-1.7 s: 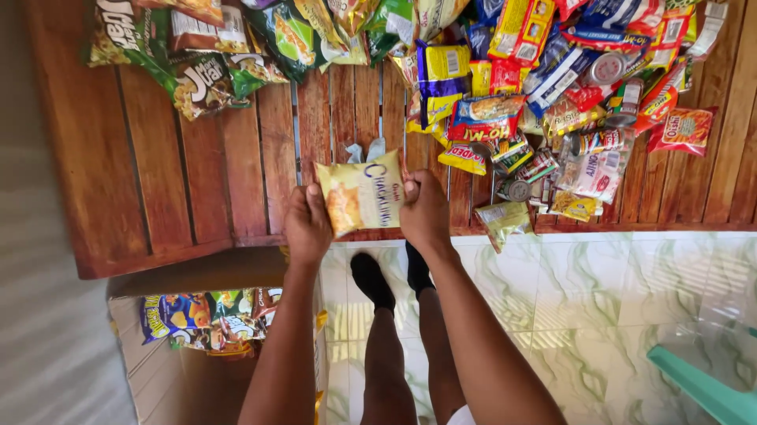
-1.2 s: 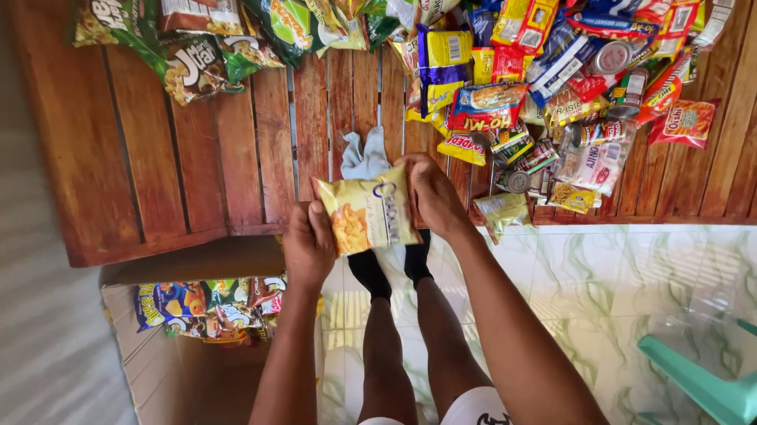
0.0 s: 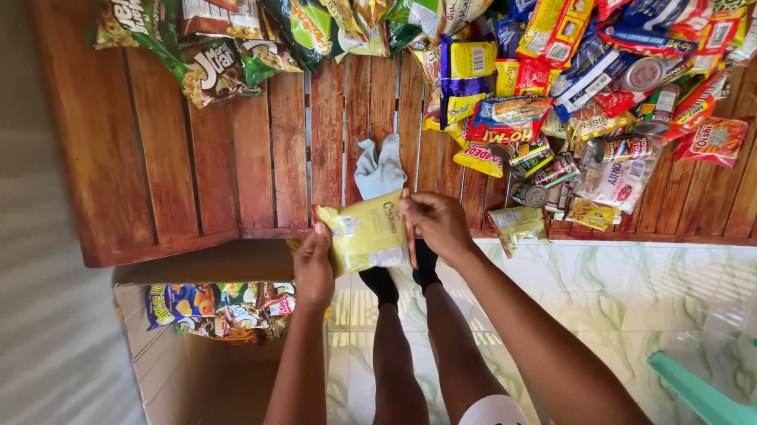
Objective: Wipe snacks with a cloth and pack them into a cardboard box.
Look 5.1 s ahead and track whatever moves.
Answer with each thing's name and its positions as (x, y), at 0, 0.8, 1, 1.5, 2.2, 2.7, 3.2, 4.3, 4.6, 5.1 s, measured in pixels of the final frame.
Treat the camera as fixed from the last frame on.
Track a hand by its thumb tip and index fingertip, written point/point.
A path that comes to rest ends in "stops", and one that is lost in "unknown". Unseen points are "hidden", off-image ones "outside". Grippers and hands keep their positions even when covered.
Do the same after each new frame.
yellow Oishi Cracklings bag: (364, 234) (363, 253) (346, 256) (339, 252) (341, 349) outside outside outside outside outside
light blue cloth: (380, 168) (362, 173) (365, 179) (345, 410) hidden hidden hidden hidden hidden hidden
left hand: (320, 226)/(343, 227) (352, 263)/(356, 252) (338, 264)/(338, 245) (342, 267)/(365, 254) (268, 359)/(364, 309) outside/(416, 340) outside/(429, 413) outside outside outside
right hand: (397, 207)/(393, 208) (355, 194)/(353, 192) (382, 207)/(362, 174) (341, 348)/(346, 282) outside outside outside outside/(552, 341) outside/(460, 386) outside

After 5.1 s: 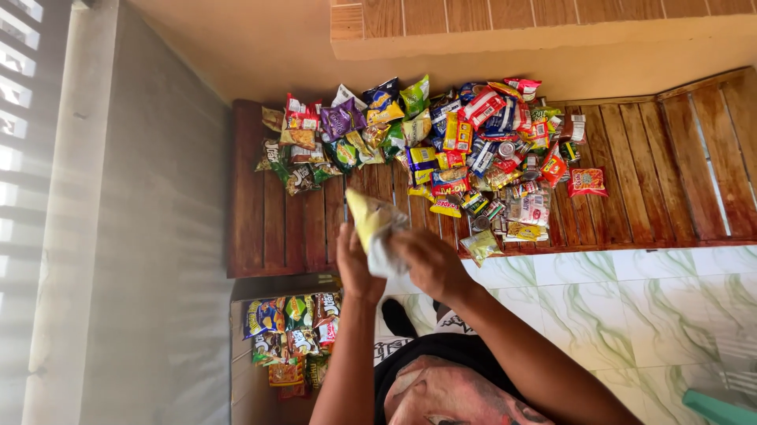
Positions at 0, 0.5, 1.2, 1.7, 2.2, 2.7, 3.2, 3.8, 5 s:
yellow Oishi Cracklings bag: (370, 222) (377, 242) (410, 276) (407, 286) (373, 248) (372, 259) (390, 268) (390, 275) (371, 258)
light blue cloth: (387, 248) (396, 239) (413, 227) (393, 247) (369, 256) (419, 227) (385, 223) (418, 213) (400, 256)
left hand: (344, 224)/(376, 213) (371, 235)/(390, 227) (405, 290)/(405, 261) (407, 285)/(404, 259) (361, 249)/(381, 241) (344, 248)/(372, 237) (365, 250)/(388, 242) (370, 282)/(380, 264) (353, 246)/(378, 244)
right hand: (415, 250)/(402, 230) (381, 288)/(384, 229) (401, 226)/(410, 221) (380, 246)/(382, 228) (379, 273)/(366, 246) (428, 235)/(419, 219) (391, 226)/(387, 213) (423, 207)/(416, 194) (417, 287)/(387, 290)

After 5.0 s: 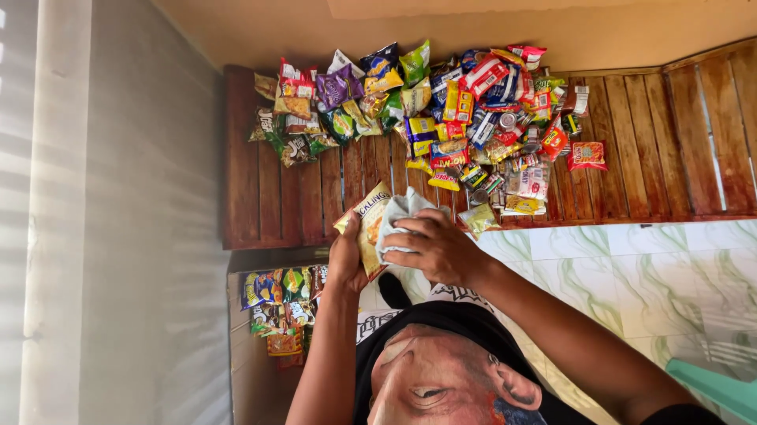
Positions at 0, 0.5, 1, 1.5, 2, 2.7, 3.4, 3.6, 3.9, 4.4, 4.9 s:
yellow Oishi Cracklings bag: (370, 227) (367, 215) (376, 230) (393, 207) (388, 208) (395, 209) (390, 199) (390, 201) (388, 200) (347, 247) (304, 327)
light blue cloth: (401, 222) (404, 270) (408, 281) (415, 263) (422, 265) (404, 211) stops
left hand: (352, 214)/(377, 212) (338, 218)/(341, 207) (341, 229)/(361, 215) (388, 221)/(389, 221) (388, 213)/(375, 212) (398, 222)/(384, 217) (381, 222)/(383, 220) (380, 223)/(383, 224) (382, 225)/(388, 226) (362, 263)/(366, 260) (337, 336)/(340, 332)
right hand: (418, 254)/(388, 256) (400, 230)/(399, 221) (404, 244)/(405, 236) (412, 220)/(408, 218) (413, 228)/(412, 231) (395, 183)/(393, 189) (401, 177)/(405, 180) (403, 176)/(405, 182) (395, 174)/(400, 175) (333, 224)/(335, 225) (273, 315)/(276, 313)

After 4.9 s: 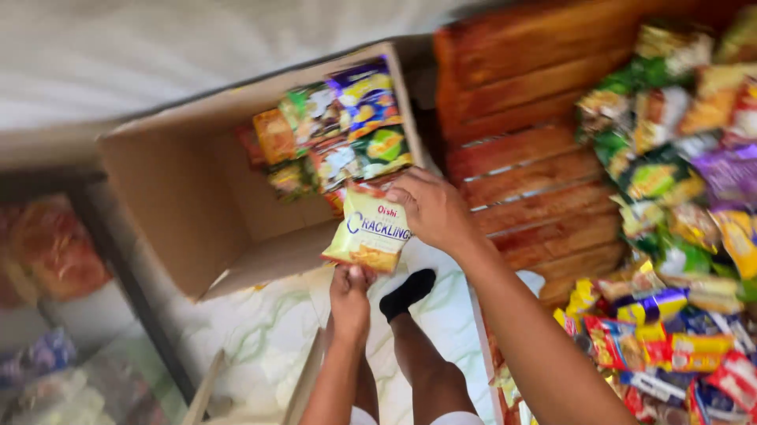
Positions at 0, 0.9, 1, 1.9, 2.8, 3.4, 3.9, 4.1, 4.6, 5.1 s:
yellow Oishi Cracklings bag: (371, 229) (251, 156) (255, 153) (266, 129) (271, 135) stops
yellow Oishi Cracklings bag: (506, 385) (506, 385) (506, 385) (506, 385) (506, 385) (506, 385) (506, 385) (496, 359) (539, 354) (567, 344)
left hand: (357, 268)/(363, 267) (240, 165)/(236, 163) (242, 159)/(250, 162) (267, 140)/(251, 131) (308, 196)/(311, 199) (465, 259)/(467, 255) (502, 347)/(499, 340) (483, 344)/(478, 338) (555, 358)/(559, 343) (595, 330)/(578, 325)
right hand: (395, 186)/(398, 188) (260, 141)/(273, 139) (262, 154)/(273, 146) (273, 157)/(263, 133) (344, 198)/(341, 194) (489, 294)/(490, 287) (505, 389)/(516, 400) (506, 383)/(506, 387) (531, 372)/(529, 367) (576, 378)/(567, 372)

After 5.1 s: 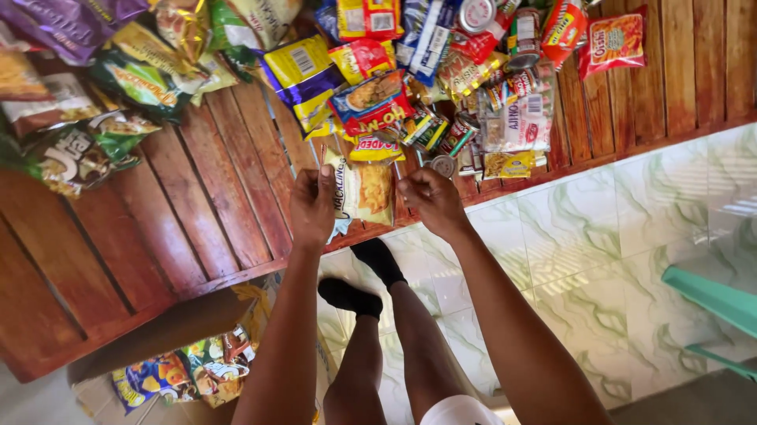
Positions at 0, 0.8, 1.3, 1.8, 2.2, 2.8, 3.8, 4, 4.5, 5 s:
light blue cloth: (339, 227) (339, 227) (339, 227) (339, 227) (339, 227) (320, 201) outside outside outside outside
yellow Oishi Cracklings bag: (361, 191) (315, 243) (285, 259) (280, 280) (256, 271) (249, 283) outside outside outside outside
left hand: (329, 171)/(330, 185) (247, 254)/(263, 251) (230, 246)/(253, 241) (224, 259)/(243, 261) (153, 293)/(199, 257) (230, 283)/(227, 270) outside outside outside outside
right hand: (402, 185)/(403, 185) (353, 249)/(354, 247) (316, 266)/(325, 272) (306, 285)/(308, 300) (294, 280)/(291, 287) (335, 217)/(308, 199) outside outside outside outside

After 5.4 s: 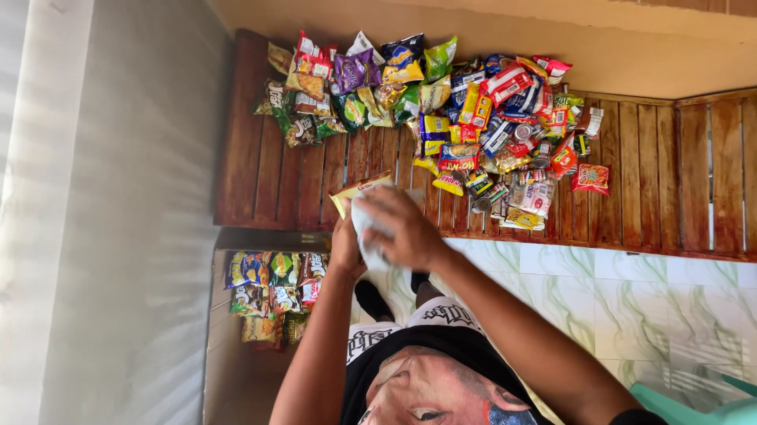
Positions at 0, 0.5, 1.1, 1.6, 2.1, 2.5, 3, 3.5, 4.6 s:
light blue cloth: (371, 229) (393, 222) (411, 266) (366, 273) (387, 246) (385, 262) (387, 270) (377, 278) (360, 238)
yellow Oishi Cracklings bag: (361, 203) (365, 232) (374, 243) (339, 237) (387, 291) (393, 301) (392, 304) (376, 304) (341, 297)
left hand: (349, 202)/(377, 203) (342, 218)/(365, 215) (343, 229)/(368, 218) (317, 237)/(373, 224) (371, 257)/(391, 260) (403, 303)/(404, 278) (400, 307)/(395, 280) (382, 305)/(384, 280) (342, 298)/(345, 275)
right hand: (365, 226)/(365, 196) (403, 200)/(402, 183) (412, 234)/(384, 224) (350, 294)/(357, 245) (396, 244)/(394, 233) (380, 265)/(381, 236) (379, 275)/(380, 250) (368, 280)/(367, 248) (362, 218)/(366, 211)

